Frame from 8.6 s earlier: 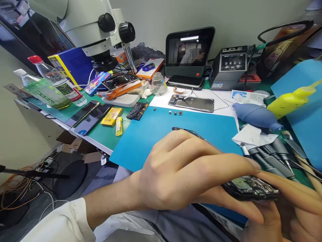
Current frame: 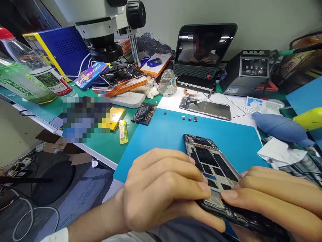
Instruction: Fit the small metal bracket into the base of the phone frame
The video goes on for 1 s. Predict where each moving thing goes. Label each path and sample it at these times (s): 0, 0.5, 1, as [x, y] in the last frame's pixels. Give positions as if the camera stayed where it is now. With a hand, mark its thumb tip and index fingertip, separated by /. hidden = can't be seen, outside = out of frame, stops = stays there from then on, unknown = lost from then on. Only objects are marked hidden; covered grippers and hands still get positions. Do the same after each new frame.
opened phone frame: [219, 178] [220, 171] [237, 185]
small metal bracket: [214, 200] [225, 199] hidden
left hand: [208, 200]/[202, 192] [247, 229]/[212, 193] [261, 228]/[254, 213]

